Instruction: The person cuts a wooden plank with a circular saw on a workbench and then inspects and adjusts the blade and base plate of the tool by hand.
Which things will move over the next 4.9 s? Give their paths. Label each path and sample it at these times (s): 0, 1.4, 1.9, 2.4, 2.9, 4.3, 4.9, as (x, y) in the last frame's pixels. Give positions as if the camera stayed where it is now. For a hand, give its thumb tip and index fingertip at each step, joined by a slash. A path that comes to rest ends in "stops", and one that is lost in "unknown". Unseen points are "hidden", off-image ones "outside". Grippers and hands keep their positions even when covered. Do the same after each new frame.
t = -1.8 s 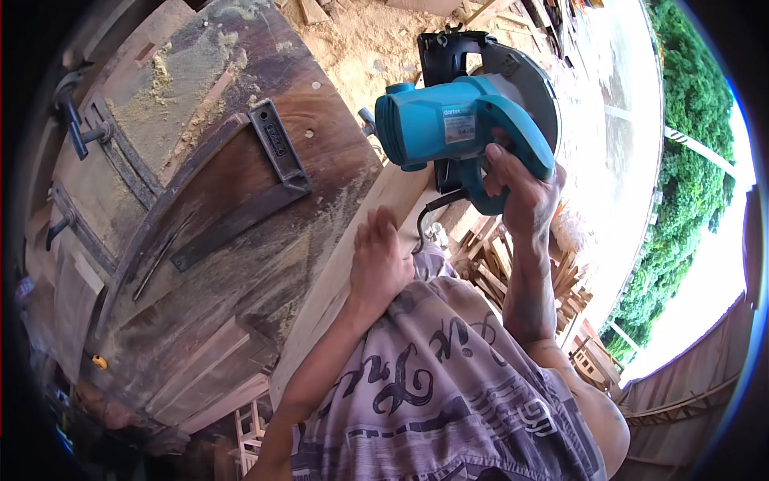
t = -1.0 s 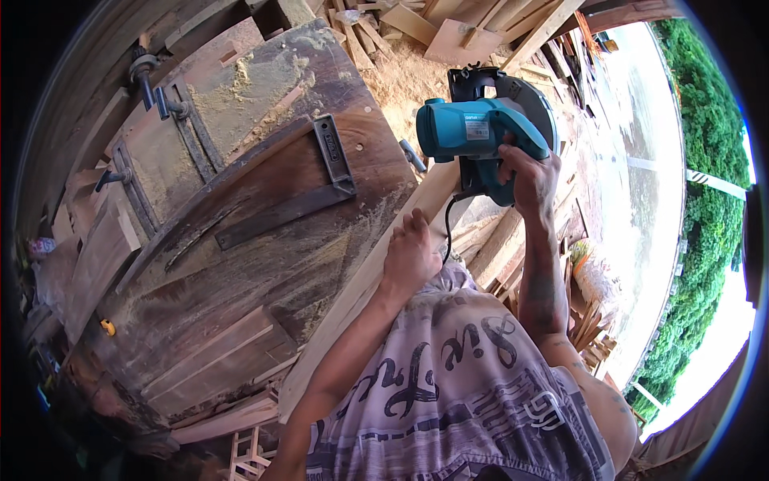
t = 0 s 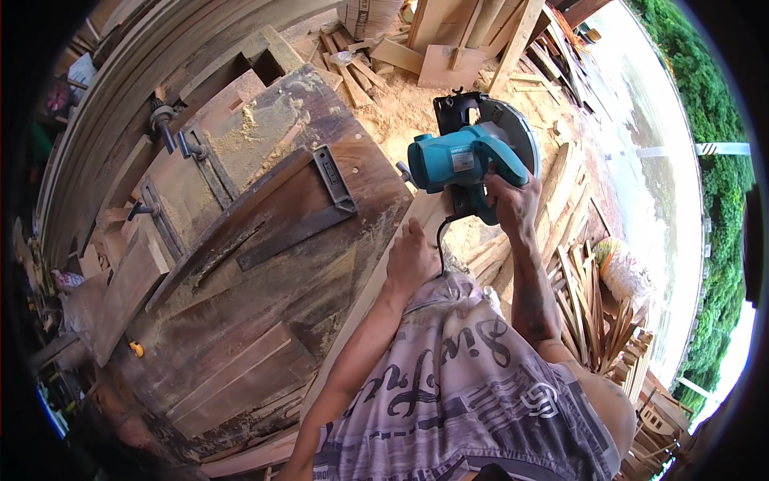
teal circular saw: (475, 154) (533, 305) (510, 351) (518, 347) (530, 310) (441, 73) (284, 101)
pale wooden plank with notched ends: (375, 289) (399, 240) (371, 251) (357, 251) (375, 242) (369, 257) (360, 287)
left hand: (432, 251)/(415, 224) (403, 237)/(397, 222) (375, 227)/(371, 213) (361, 226)/(348, 201) (381, 238)/(380, 203) (367, 184)/(363, 191) (377, 180)/(367, 188)
right hand: (490, 174)/(491, 168) (531, 323)/(535, 313) (510, 355)/(510, 349) (520, 353)/(519, 342) (531, 314)/(533, 308) (463, 77)/(451, 72) (296, 84)/(286, 84)

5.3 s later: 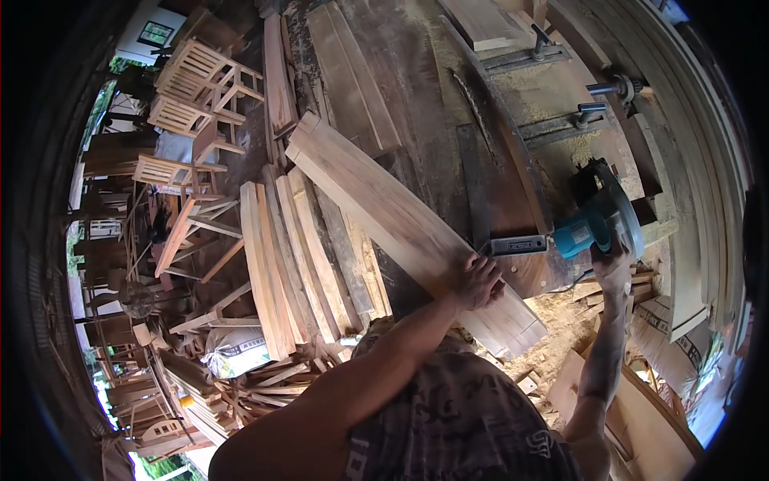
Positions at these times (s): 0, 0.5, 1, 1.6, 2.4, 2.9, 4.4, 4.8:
pale wooden plank with notched ends: (408, 231) (414, 229) (416, 208) (390, 206) (378, 93) (359, 69) (368, 38) (361, 43)
left hand: (502, 285)/(498, 273) (502, 284)/(498, 270) (460, 255)/(456, 234) (343, 157)/(338, 155) (359, 69)/(337, 67) (342, 52)/(334, 58) outside/(345, 3) outside
right hand: (600, 241)/(608, 218) (591, 308)/(616, 310) (550, 330)/(550, 323) (463, 397)/(451, 391) (442, 210)/(445, 218) (419, 149)/(405, 157) (398, 91)/(404, 111) (502, 32)/(500, 53)

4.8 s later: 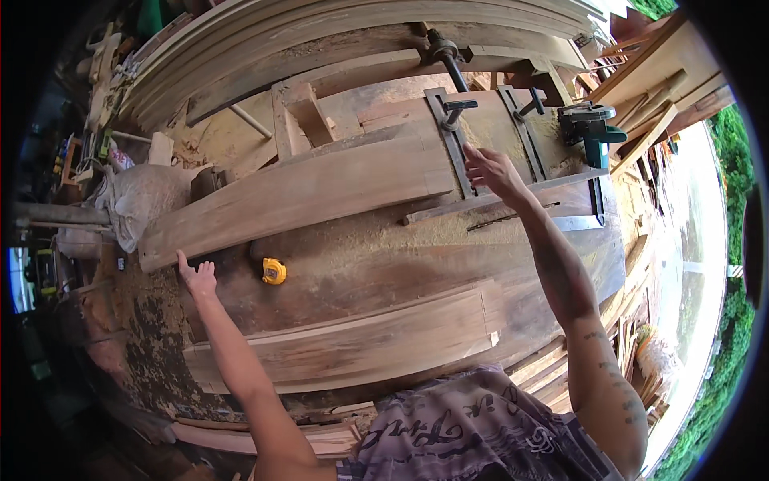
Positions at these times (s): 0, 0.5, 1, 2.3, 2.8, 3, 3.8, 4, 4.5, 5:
thick light-brown wooden plank: (306, 192) (306, 202) (305, 202) (390, 382) hidden (682, 261) (590, 289) (591, 288) (596, 293) (597, 294)
left hand: (175, 252)/(188, 264) (207, 226)/(201, 247) (204, 231)/(215, 243) outside/(338, 471) (692, 421)/(703, 410) (677, 358)/(681, 345) (577, 314)/(575, 295) (578, 311)/(578, 292) (595, 306)/(597, 270) (617, 283)/(611, 268)
right hand: (464, 149)/(461, 165) (429, 132)/(430, 139) (444, 121)/(440, 128) (568, 329)/(558, 323) (635, 374)/(638, 311) (629, 374)/(629, 309) (631, 282)/(620, 284) (648, 259)/(640, 255) (647, 269)/(647, 260) (651, 183)/(651, 159)

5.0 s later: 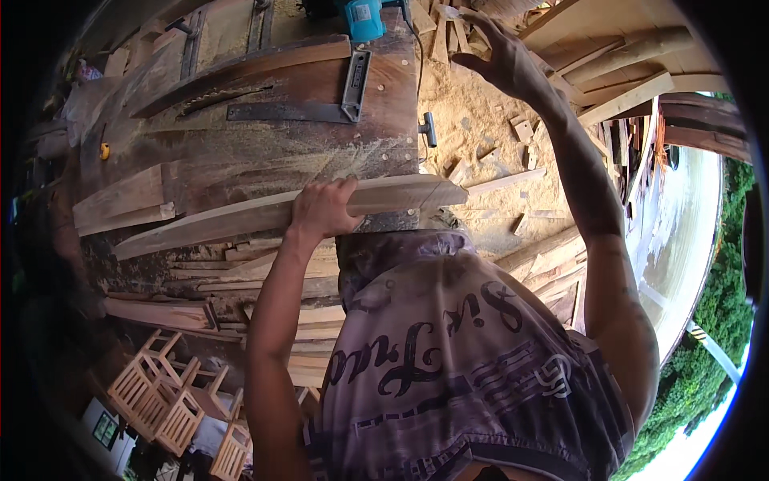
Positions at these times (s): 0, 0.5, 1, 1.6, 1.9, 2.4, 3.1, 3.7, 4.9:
teal circular saw: (358, 14) (365, 42) (522, 84) (449, 376) (395, 383) (361, 342) (372, 245) (365, 245) (364, 247)
thick light-brown wooden plank: (288, 210) (294, 215) (292, 208) (321, 201) (343, 195) (350, 203) (382, 187) (286, 195) (286, 195)
left hand: (360, 214)/(352, 187) (355, 228)/(346, 200) (357, 223)/(348, 198) (356, 216)/(360, 181) (354, 208)/(357, 173) (389, 181)/(389, 159) (377, 183)/(376, 176) (369, 165)/(378, 178) (397, 195)/(405, 192)
right hand: (456, 58)/(467, 19) (381, 10)/outside (537, 97)/(533, 89) (460, 387)/(464, 383) (393, 403)/(400, 397) (341, 359)/(355, 355) (327, 263)/(342, 263) (324, 257)/(344, 258) (326, 257)/(342, 256)

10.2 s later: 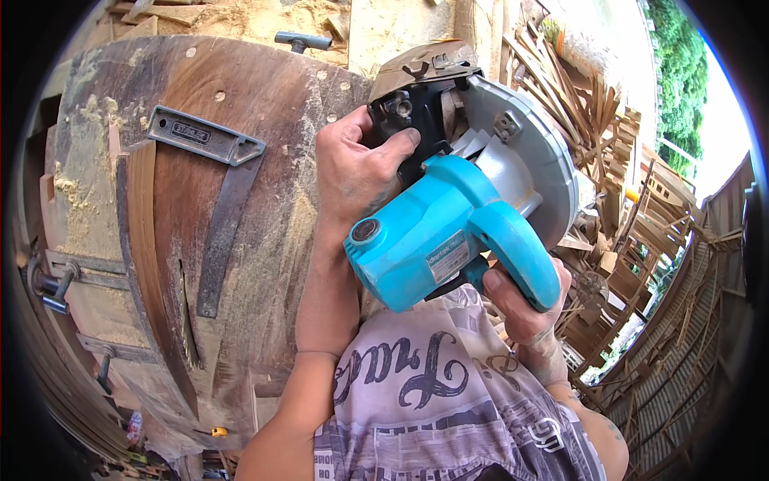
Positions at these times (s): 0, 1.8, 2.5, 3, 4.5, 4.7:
teal circular saw: (463, 201) (461, 192) (459, 187) (457, 182) (447, 161) (446, 157)
thick light-brown wooden plank: (415, 60) (356, 202) (355, 198) (355, 193) (331, 312) (328, 310)
left hand: (412, 135)/(414, 120) (388, 310)/(353, 261) (391, 310)/(354, 263) (393, 310)/(355, 263) (396, 308)/(357, 260) (398, 306)/(358, 259)
right hand: (486, 280)/(492, 257) (482, 276)/(490, 253) (482, 272)/(489, 243) (482, 267)/(490, 238) (476, 251)/(485, 218) (476, 248)/(486, 212)

